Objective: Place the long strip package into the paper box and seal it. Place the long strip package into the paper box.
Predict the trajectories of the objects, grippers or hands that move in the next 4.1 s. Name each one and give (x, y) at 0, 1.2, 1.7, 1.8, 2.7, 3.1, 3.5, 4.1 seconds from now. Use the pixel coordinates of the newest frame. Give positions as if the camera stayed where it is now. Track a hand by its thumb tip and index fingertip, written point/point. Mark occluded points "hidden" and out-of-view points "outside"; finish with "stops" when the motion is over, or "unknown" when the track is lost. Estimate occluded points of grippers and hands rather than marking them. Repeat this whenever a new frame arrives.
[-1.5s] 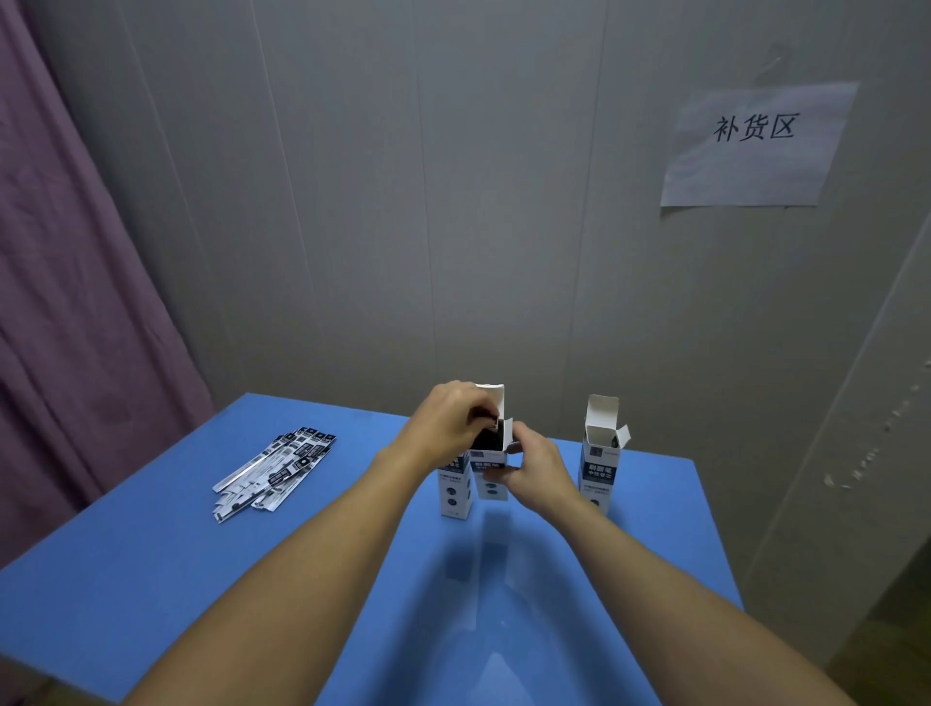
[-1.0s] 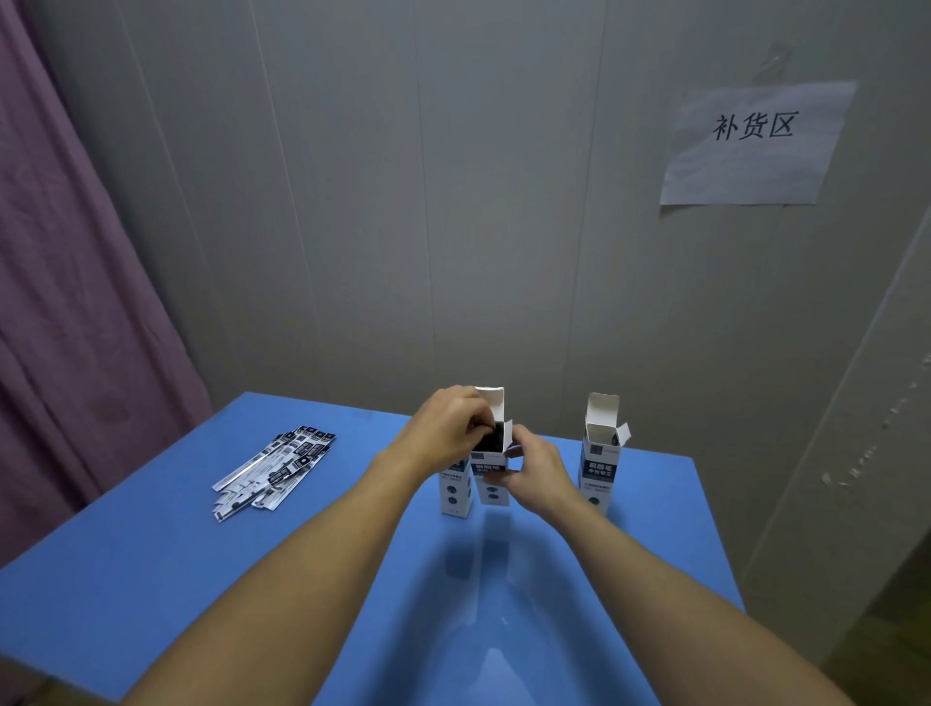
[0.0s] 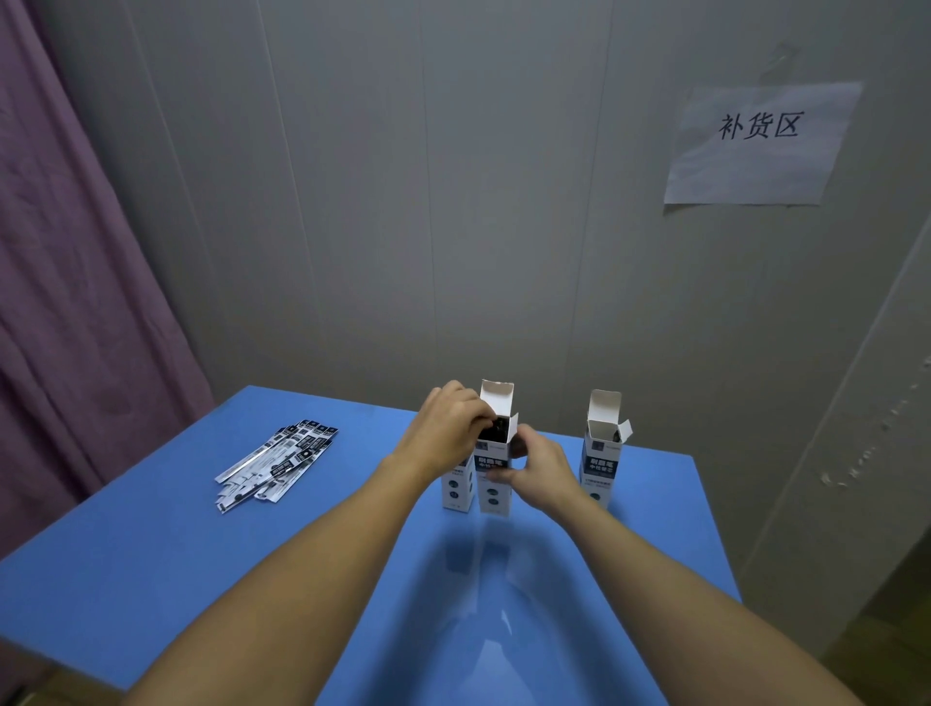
white and black paper box: (495, 472) (510, 461) (505, 464) (502, 465) (498, 464) (499, 472) (526, 483) (518, 496)
left hand: (486, 415)/(491, 417) (513, 454)/(517, 389) (501, 455)/(519, 398) (500, 455)/(520, 395) (499, 446)/(508, 401) (495, 455)/(500, 404) (427, 455)/(438, 425) (374, 481)/(379, 464)
right hand: (487, 474)/(500, 446) (511, 445)/(509, 423) (529, 403)/(521, 408) (530, 408)/(526, 396) (530, 396)/(521, 390) (513, 427)/(511, 407) (526, 464)/(521, 423) (509, 423)/(506, 383)

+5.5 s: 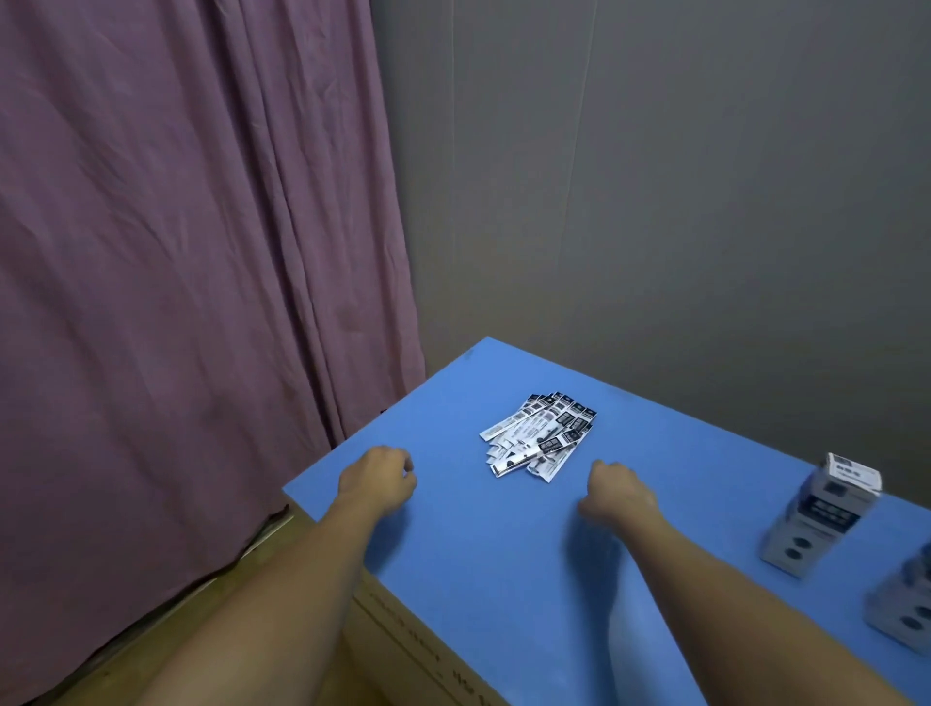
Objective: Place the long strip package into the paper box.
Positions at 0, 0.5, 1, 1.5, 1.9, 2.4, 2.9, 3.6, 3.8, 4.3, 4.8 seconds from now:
long strip package: hidden hidden (527, 408) (492, 380) (504, 393) (496, 389) (494, 395) (503, 404) (505, 405) (502, 399) (494, 380)
left hand: (405, 469)/(409, 466) (487, 412)/(480, 410) (513, 418)/(501, 412) (472, 396)/(475, 398) (492, 411)/(485, 400) (478, 405)/(478, 396) (489, 411)/(481, 400) (492, 419)/(477, 399) (483, 411)/(480, 400) (483, 410)/(483, 402) (488, 394)/(481, 390)
right hand: (594, 497)/(597, 485) (591, 439)/(599, 428) (612, 434)/(620, 421) (587, 427)/(596, 414) (591, 425)/(601, 414) (596, 432)/(600, 424) (592, 432)/(596, 423) (586, 429)/(592, 421) (589, 428)/(594, 420) (590, 430)/(593, 425) (597, 434)/(598, 428)

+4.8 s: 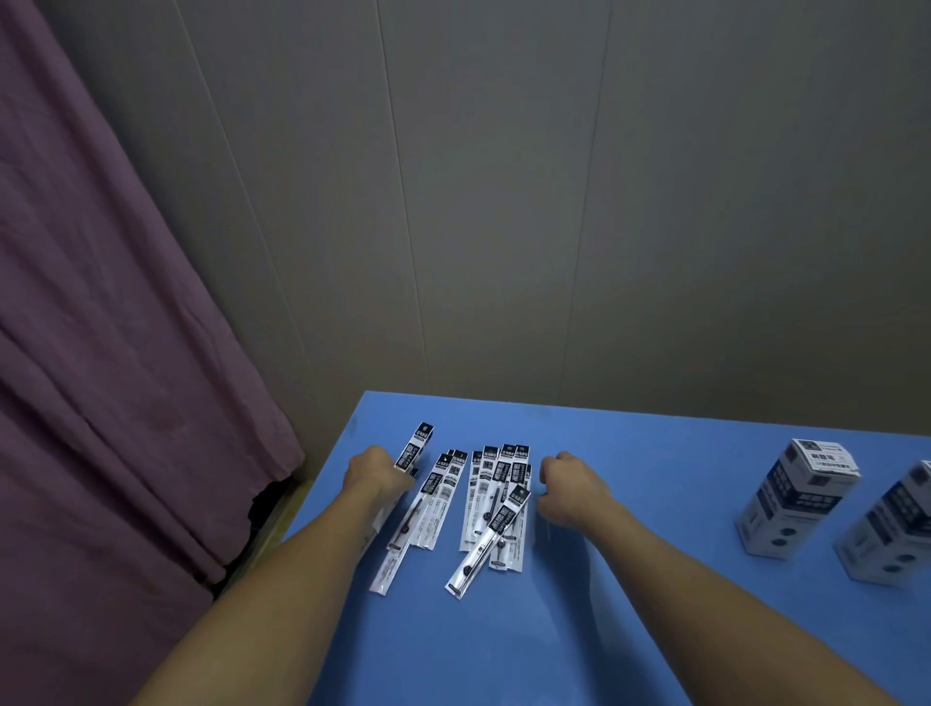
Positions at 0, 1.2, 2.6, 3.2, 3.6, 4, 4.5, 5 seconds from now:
long strip package: (404, 461) (682, 585) outside outside outside outside outside outside
left hand: (403, 483)/(392, 483) (690, 606)/(688, 604) outside outside outside outside outside outside
right hand: (553, 490)/(546, 477) outside outside outside outside outside outside outside

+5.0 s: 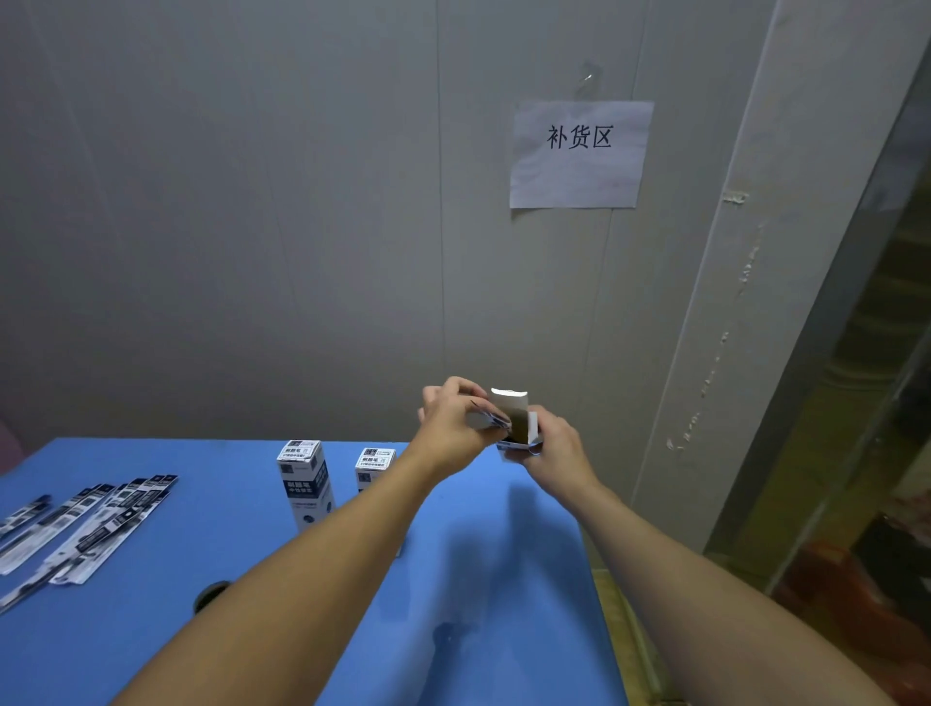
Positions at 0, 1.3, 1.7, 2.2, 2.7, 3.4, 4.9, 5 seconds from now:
white and black paper box: (516, 431) (473, 501) stops
pair of long strip packages: (23, 515) (23, 515) (23, 515) (23, 515) (23, 515) (23, 515) (98, 489) (141, 489)
left hand: (505, 429)/(507, 421) (316, 518)/(341, 510) (215, 598)/(230, 591) outside outside outside (38, 498)/(36, 506) (78, 498)/(73, 506)
right hand: (508, 455)/(511, 425) (471, 532)/(492, 512) (455, 571)/(478, 550) (242, 658)/(257, 643) (88, 640)/(105, 615) (90, 532)/(97, 519) (159, 540)/(190, 513) (183, 548)/(218, 517)

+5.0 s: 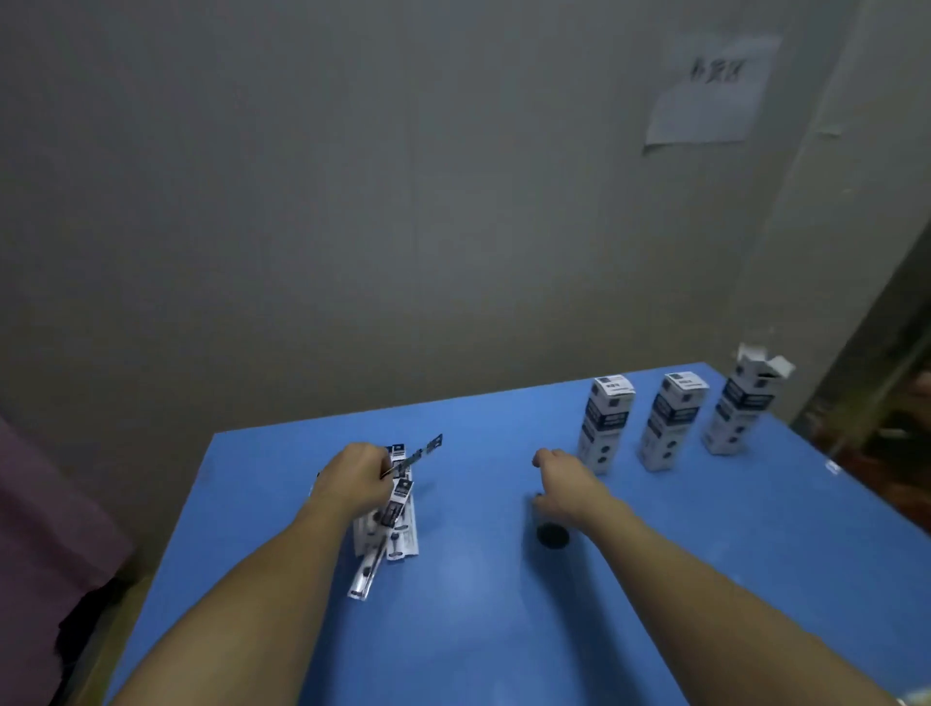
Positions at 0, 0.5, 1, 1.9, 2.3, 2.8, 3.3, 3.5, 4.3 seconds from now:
white and black paper box: (745, 405) (745, 405) (745, 405) (745, 405) (745, 405) (743, 403) (771, 407) (784, 420) (830, 447)
pair of long strip packages: (410, 459) (651, 479) (828, 515) (790, 438) (756, 449) (742, 436) (787, 393) (862, 388) (887, 424)
left hand: (382, 475)/(379, 483) (614, 488)/(614, 492) (784, 516)/(790, 520) (758, 448)/(760, 454) (740, 462)/(739, 467) (739, 457)/(742, 468) (782, 412)/(800, 415) (865, 407)/(878, 394) (891, 435)/(887, 418)
right hand: (537, 493)/(538, 462) (792, 553)/(795, 522) outside (848, 443)/(837, 422) (779, 432)/(758, 403) (751, 412)/(740, 391) (785, 427)/(777, 403) (804, 444)/(790, 416) (840, 476)/(852, 435)

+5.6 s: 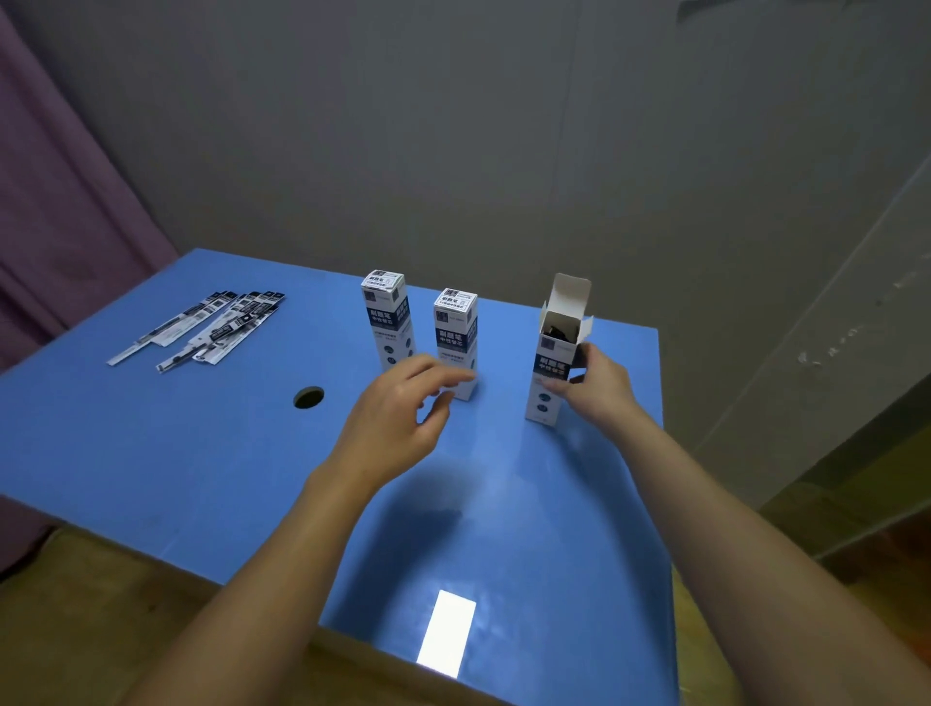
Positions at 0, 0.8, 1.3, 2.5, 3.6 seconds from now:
white and black paper box: (554, 364) (545, 382) (545, 382) hidden hidden
long strip packages: (172, 326) (172, 326) (172, 326) (172, 326) (182, 301)
left hand: (445, 394)/(469, 376) (295, 456)/(296, 429) (66, 476)/(73, 459) (107, 334)/(119, 328) (172, 311)/(173, 309)
right hand: (546, 381)/(563, 357) (395, 456)/(404, 417) (207, 453)/(222, 418) (177, 328)/(192, 314) (220, 319)/(233, 307)

